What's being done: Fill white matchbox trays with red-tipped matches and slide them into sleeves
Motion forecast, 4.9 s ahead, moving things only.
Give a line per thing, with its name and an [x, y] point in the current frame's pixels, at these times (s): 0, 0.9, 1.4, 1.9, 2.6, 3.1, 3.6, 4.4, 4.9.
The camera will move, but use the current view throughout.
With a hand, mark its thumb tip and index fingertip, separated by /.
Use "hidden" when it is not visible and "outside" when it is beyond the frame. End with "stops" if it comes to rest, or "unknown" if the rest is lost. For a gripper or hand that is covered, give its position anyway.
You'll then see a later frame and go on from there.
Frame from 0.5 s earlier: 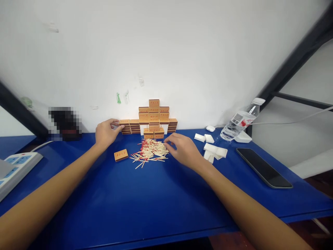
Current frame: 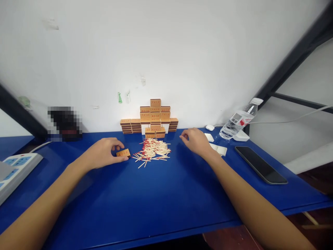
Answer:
orange matchbox sleeve: [123, 154] [116, 150] stops
white matchbox tray: [209, 138] [184, 137] [147, 174] [148, 173] [145, 173] stops
small bunch of red-tipped matches: hidden hidden hidden [160, 159] [153, 176] [153, 177] [153, 177] [153, 180] [154, 176]
left hand: [128, 157]/[123, 151] [119, 152]/[117, 147] [151, 186]/[147, 174] [149, 182]/[152, 174] [150, 181]/[149, 174] [150, 181]/[149, 174] [150, 182]/[149, 174] [151, 184]/[150, 176] [149, 179]/[150, 171]
right hand: [182, 137]/[183, 139] [192, 138]/[192, 140] [160, 169]/[160, 169] [165, 159]/[167, 161] [155, 175]/[157, 174] [161, 172]/[163, 175] [157, 176]/[159, 179] [154, 178]/[155, 179] [158, 161]/[160, 163]

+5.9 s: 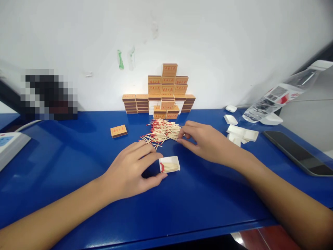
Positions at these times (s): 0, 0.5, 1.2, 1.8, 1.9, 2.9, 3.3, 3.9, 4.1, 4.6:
white matchbox tray: [170, 165] [168, 162] [164, 157] [164, 159] [164, 159] [167, 160] [166, 161] [168, 162] [164, 156] [164, 158]
small bunch of red-tipped matches: [175, 138] [172, 137] [174, 143] [165, 159] [165, 160] hidden hidden hidden hidden hidden
single red-tipped match: hidden hidden [184, 148] hidden hidden [182, 148] [166, 154] hidden hidden hidden
small bunch of red-tipped matches: hidden hidden hidden hidden hidden hidden hidden [165, 142] [170, 140] [164, 159]
left hand: [163, 170]/[163, 158] [162, 167]/[161, 158] [161, 163]/[157, 154] [162, 164]/[158, 156] [161, 165]/[158, 155] [162, 166]/[159, 156] [163, 168]/[160, 159] [164, 168]/[161, 159] [160, 162]/[157, 154] [161, 164]/[158, 156]
right hand: [180, 139]/[181, 142] [174, 139]/[177, 140] [175, 143]/[180, 145] [168, 159]/[170, 160] [169, 159]/[172, 161] [182, 146]/[188, 149] [169, 151]/[170, 153] [168, 142]/[171, 144] [174, 140]/[178, 144] [169, 156]/[170, 157]

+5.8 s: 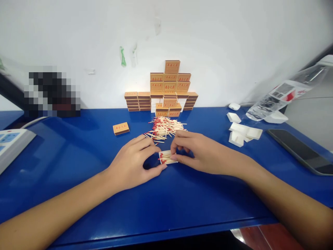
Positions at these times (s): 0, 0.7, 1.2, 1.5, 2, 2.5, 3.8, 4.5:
white matchbox tray: [168, 158] [168, 160] [166, 163] [168, 160] [170, 163] [172, 166] [173, 168] [180, 194]
small bunch of red-tipped matches: [169, 158] [168, 160] [166, 162] [168, 161] [170, 165] hidden hidden hidden
left hand: [165, 163]/[162, 154] [165, 165]/[162, 156] [167, 168]/[164, 160] [166, 166]/[163, 157] [167, 169]/[165, 160] [167, 172]/[165, 163] [167, 175]/[166, 164] [174, 200]/[171, 185]
right hand: [174, 155]/[174, 156] [173, 161]/[176, 162] [167, 165]/[169, 167] [174, 160]/[174, 161] [174, 161]/[178, 162] [171, 164]/[177, 161] [173, 158]/[178, 158] [158, 141]/[162, 144]

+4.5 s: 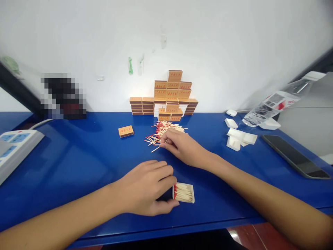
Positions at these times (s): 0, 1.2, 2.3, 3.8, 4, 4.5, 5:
white matchbox tray: [184, 193] [179, 177] [179, 175] [178, 174] [178, 174] [170, 160] [173, 162]
a few red-tipped matches: [157, 149] [172, 150] [185, 149] [182, 149] [182, 150] [180, 147] [172, 160]
left hand: [178, 199]/[174, 185] [176, 186]/[171, 174] [175, 184]/[170, 171] [175, 181]/[170, 169] [175, 181]/[170, 170] [168, 166]/[163, 159] [169, 167]/[165, 159]
right hand: [162, 143]/[165, 146] [176, 148]/[180, 151] [187, 147]/[192, 152] [186, 150]/[192, 153] [184, 150]/[189, 151] [183, 147]/[187, 152] [176, 160]/[177, 165]

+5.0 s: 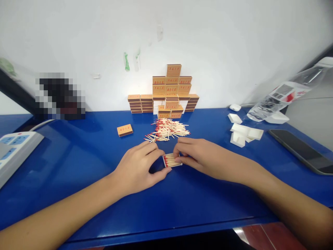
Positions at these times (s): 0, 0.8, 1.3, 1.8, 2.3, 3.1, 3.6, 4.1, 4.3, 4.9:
small bunch of red-tipped matches: hidden [178, 133] [185, 133] [187, 136] [188, 135] [171, 156] [171, 157] hidden hidden hidden
single red-tipped match: hidden hidden hidden hidden hidden hidden hidden [177, 146] [178, 146] [172, 151]
right hand: [175, 159]/[177, 163] [180, 134]/[183, 134] [187, 131]/[190, 134] [190, 135]/[193, 137] [191, 135]/[195, 138] [176, 157]/[176, 158] [176, 155]/[176, 157] [179, 151]/[178, 152] [179, 151]/[176, 151] [170, 154]/[170, 157]

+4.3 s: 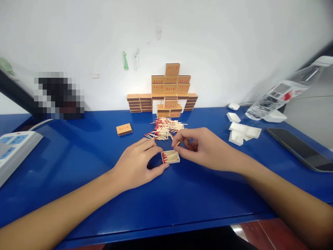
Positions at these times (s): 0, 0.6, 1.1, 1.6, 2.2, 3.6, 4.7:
single red-tipped match: [177, 144] [171, 149] [173, 152] [172, 155] [171, 156] [170, 156] hidden
right hand: [179, 149]/[176, 149] [169, 153]/[170, 155] [180, 149]/[181, 152] [178, 154]/[177, 158] [177, 154]/[178, 157] [175, 155]/[175, 157] [169, 160]/[174, 163]

